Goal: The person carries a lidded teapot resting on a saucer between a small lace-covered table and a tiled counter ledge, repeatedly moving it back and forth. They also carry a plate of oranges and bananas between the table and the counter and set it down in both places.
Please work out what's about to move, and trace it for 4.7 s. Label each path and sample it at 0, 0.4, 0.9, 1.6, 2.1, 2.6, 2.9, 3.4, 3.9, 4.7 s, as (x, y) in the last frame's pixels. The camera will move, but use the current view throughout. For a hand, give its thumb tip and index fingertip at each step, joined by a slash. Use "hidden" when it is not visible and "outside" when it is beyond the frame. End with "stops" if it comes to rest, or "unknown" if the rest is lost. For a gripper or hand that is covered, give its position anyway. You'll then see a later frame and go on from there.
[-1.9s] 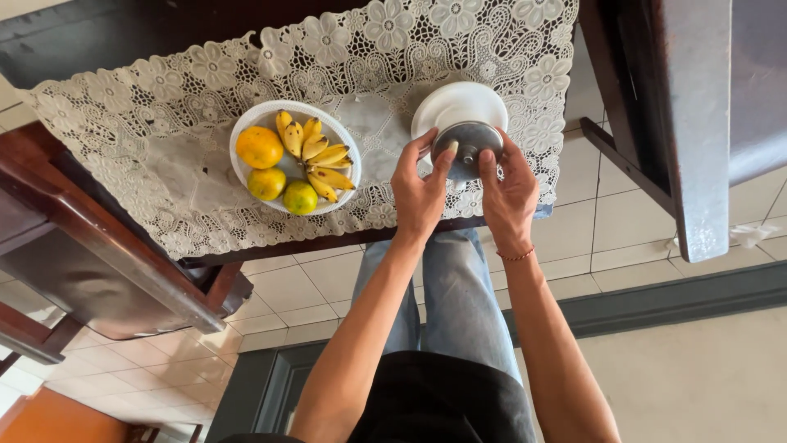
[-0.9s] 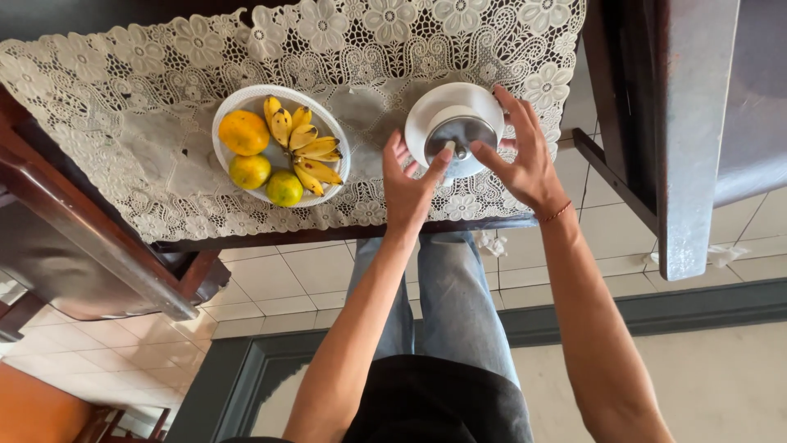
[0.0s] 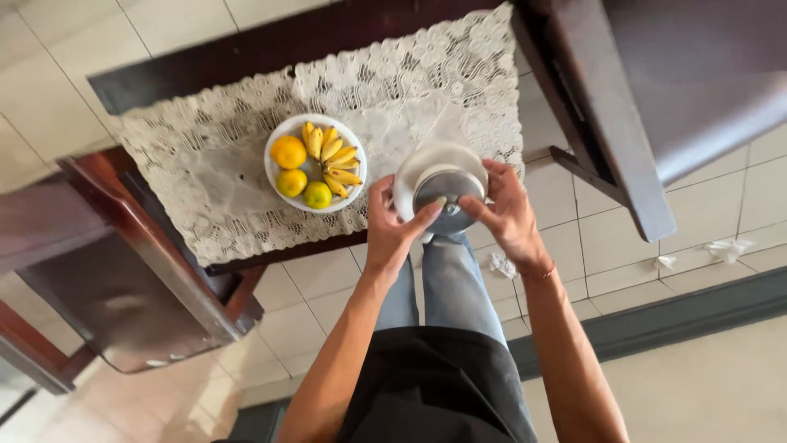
white teapot with metal lid on saucer: (444, 193) (496, 361) outside outside outside outside outside outside outside outside
left hand: (436, 207)/(402, 175) (493, 403)/(449, 302) outside outside outside outside outside outside outside outside
right hand: (463, 199)/(479, 162) (537, 398)/(537, 325) outside outside outside outside outside outside outside outside

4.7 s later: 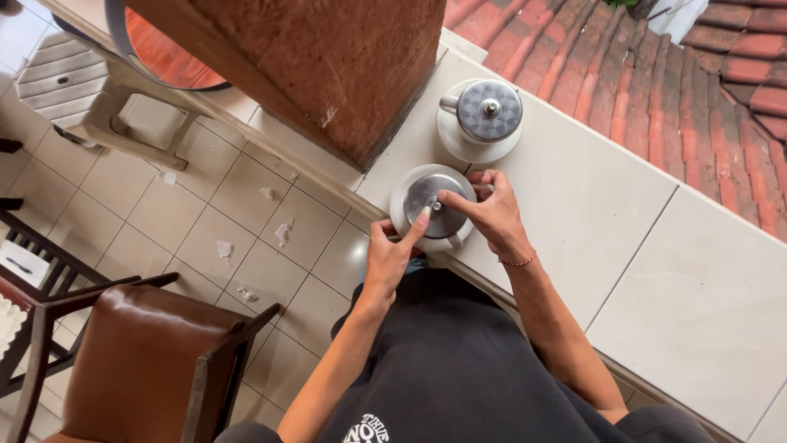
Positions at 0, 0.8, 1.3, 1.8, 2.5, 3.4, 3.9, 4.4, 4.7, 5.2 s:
white teapot with metal lid on saucer: (434, 208) (431, 194) (430, 185) (428, 182) (427, 183) (430, 186) (430, 186) hidden hidden hidden
left hand: (425, 217)/(402, 223) (416, 186)/(407, 177) (415, 174)/(405, 168) (412, 171)/(400, 164) (411, 177)/(396, 169) (397, 261)/(391, 224) (555, 384)/(544, 362) outside outside outside
right hand: (444, 195)/(473, 179) (452, 205)/(470, 189) (450, 193)/(474, 170) (447, 191)/(469, 166) (448, 191)/(469, 171) (491, 223)/(493, 209) (585, 357)/(596, 339) outside outside outside

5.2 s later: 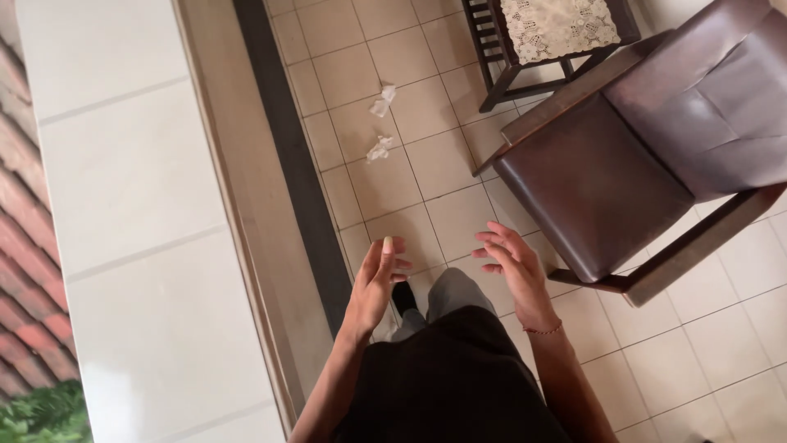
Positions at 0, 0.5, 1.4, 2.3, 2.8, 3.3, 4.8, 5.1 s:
left hand: (386, 241)/(404, 242) (411, 15)/(424, 48) outside outside outside outside outside outside
right hand: (492, 244)/(487, 224) (491, 49)/(498, 45) outside outside outside outside outside outside

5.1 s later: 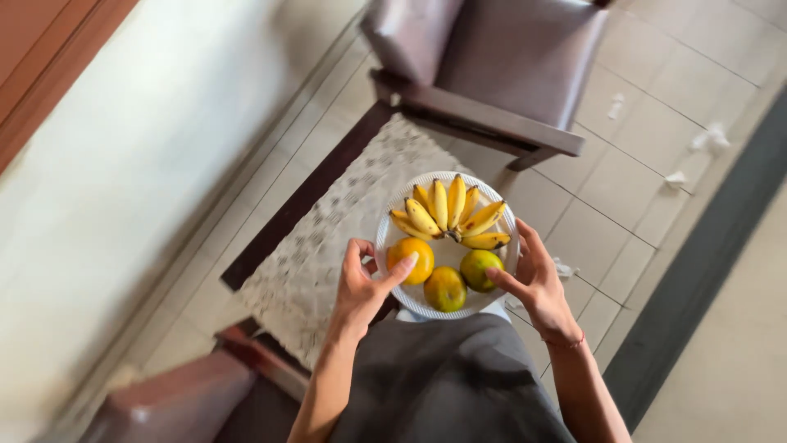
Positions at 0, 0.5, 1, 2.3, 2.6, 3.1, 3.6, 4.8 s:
white plate of oranges and bananas: (446, 245) (730, 218) outside outside outside outside outside outside
left hand: (410, 262)/(381, 255) (741, 208)/(692, 190) outside outside outside outside outside outside
right hand: (487, 272)/(501, 216) outside outside outside outside outside outside outside

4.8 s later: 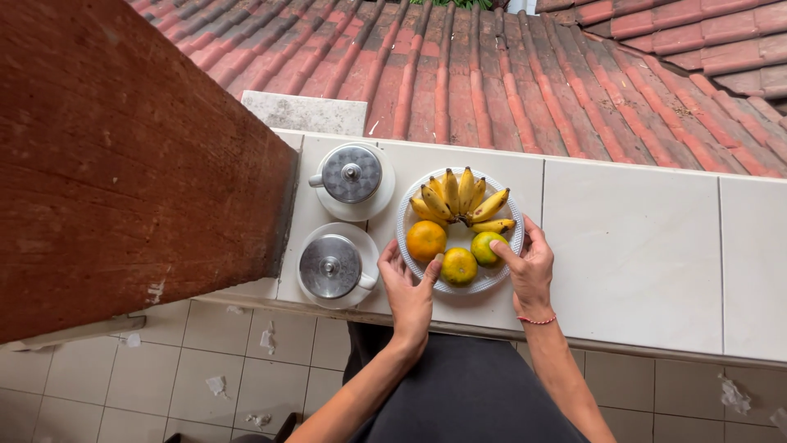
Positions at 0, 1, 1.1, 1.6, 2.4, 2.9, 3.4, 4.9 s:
left hand: (441, 260)/(397, 238) (423, 270)/(406, 248) (424, 269)/(406, 248) (421, 278)/(408, 260) (361, 378)/(368, 364) outside outside outside
right hand: (494, 243)/(512, 213) (511, 227)/(516, 209) (510, 226)/(517, 208) (516, 231)/(518, 211) (344, 324)/(348, 294) outside outside/(10, 422) outside

